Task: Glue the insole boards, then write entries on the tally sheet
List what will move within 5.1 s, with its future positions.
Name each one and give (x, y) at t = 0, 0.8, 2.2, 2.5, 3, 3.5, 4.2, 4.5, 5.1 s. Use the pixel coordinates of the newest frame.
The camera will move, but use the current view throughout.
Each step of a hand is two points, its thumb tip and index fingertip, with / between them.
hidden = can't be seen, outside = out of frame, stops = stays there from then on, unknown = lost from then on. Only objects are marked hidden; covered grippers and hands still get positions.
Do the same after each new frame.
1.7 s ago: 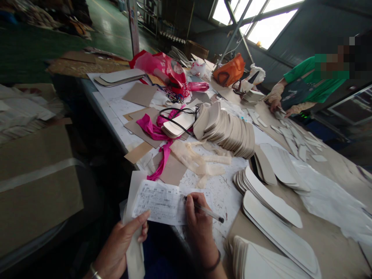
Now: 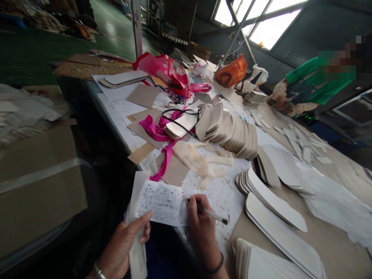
white tally sheet booklet: (163, 202) (164, 203) (164, 203) (164, 203) (165, 203) (165, 203) (170, 205) (170, 204) (168, 201)
pen with black ends: (208, 212) (209, 212) (210, 212) (210, 212) (210, 212) (210, 213) (219, 222) (215, 215) (213, 211)
cream fabric strip: (137, 250) (138, 250) (137, 250) (137, 250) (137, 250) (138, 251) (136, 259) (136, 256) (135, 249)
right hand: (193, 199)/(190, 205) (194, 199)/(191, 204) (196, 198)/(192, 204) (196, 198)/(192, 204) (197, 198)/(193, 205) (197, 199)/(194, 206) (204, 207)/(200, 211) (199, 203)/(196, 207) (197, 200)/(194, 205)

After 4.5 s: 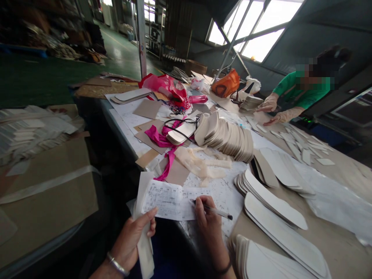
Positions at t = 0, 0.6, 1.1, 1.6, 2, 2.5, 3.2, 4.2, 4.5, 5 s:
cream fabric strip: (145, 246) (144, 240) (144, 241) (140, 239) (139, 236) (141, 234) (141, 234) (141, 236) stops
left hand: (161, 210)/(155, 209) (161, 205)/(155, 208) (159, 205)/(155, 210) (156, 202)/(151, 208) (155, 201)/(148, 207) stops

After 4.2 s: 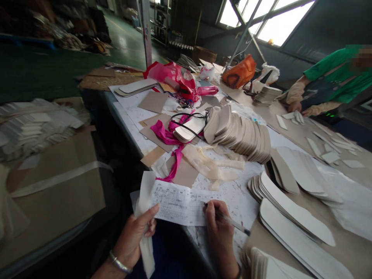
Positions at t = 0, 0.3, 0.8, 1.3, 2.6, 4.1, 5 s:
cream fabric strip: (146, 245) (145, 247) (146, 246) (146, 246) (147, 245) (159, 252) (155, 247)
left hand: (162, 206)/(154, 214) (161, 206)/(155, 212) (162, 208)/(153, 212) (164, 207)/(155, 211) (164, 206)/(155, 212) (171, 205)/(164, 210) (169, 204)/(161, 204)

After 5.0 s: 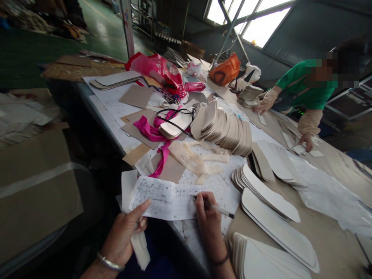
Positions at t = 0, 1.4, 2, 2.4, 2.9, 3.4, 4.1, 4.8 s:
cream fabric strip: (139, 246) (140, 245) (140, 245) (140, 246) (145, 257) (151, 257) stops
left hand: (153, 201)/(146, 203) (155, 201)/(146, 204) (153, 201)/(146, 204) (153, 201)/(146, 205) (156, 206)/(150, 207) (164, 208)/(156, 212) (164, 208)/(155, 212) (164, 209)/(155, 216)

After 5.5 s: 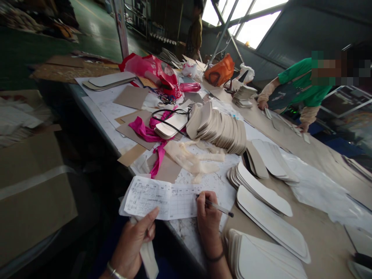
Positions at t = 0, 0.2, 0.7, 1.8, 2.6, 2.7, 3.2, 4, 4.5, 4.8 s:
white tally sheet booklet: (164, 199) (164, 199) (164, 199) (160, 199) (161, 198) (161, 198) (161, 198) (155, 201) (143, 207) (154, 213)
pen with black ends: (215, 205) (215, 205) (215, 205) (215, 205) (216, 206) (217, 206) (218, 206) (224, 216) (213, 219) (214, 230)
cream fabric strip: (148, 256) (147, 256) (147, 256) (143, 255) (144, 255) (144, 255) (144, 255) (137, 265) outside outside
left hand: (160, 207)/(152, 211) (161, 208)/(151, 213) (160, 209)/(151, 213) (157, 209)/(147, 210) (157, 207)/(147, 210) (157, 207)/(147, 211) (157, 207)/(147, 209) (154, 213)/(142, 211) (141, 226)/(126, 229) (141, 242)/(135, 233)
right hand: (203, 194)/(200, 200) (203, 194)/(200, 201) (202, 194)/(199, 201) (202, 195)/(199, 200) (203, 195)/(200, 201) (204, 195)/(200, 201) (204, 195)/(201, 201) (216, 197)/(214, 190) (207, 204)/(205, 197) (208, 209)/(204, 201)

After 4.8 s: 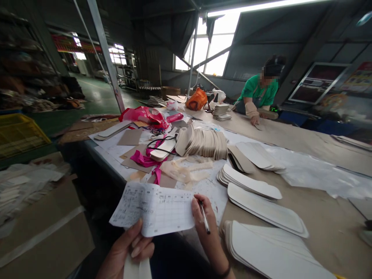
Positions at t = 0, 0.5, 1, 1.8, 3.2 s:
pen with black ends: (204, 217) (223, 213) (228, 223) (188, 229) (185, 215)
cream fabric strip: (137, 268) (146, 272) outside (159, 275) (156, 253)
left hand: (144, 218)/(142, 222) (146, 220)/(150, 216) (164, 224)/(154, 234) (167, 220)/(157, 239) (165, 210)/(155, 224)
right hand: (195, 201)/(194, 199) (201, 201)/(200, 202) (204, 205)/(203, 206) (187, 232)/(177, 226) (184, 217)/(176, 214)

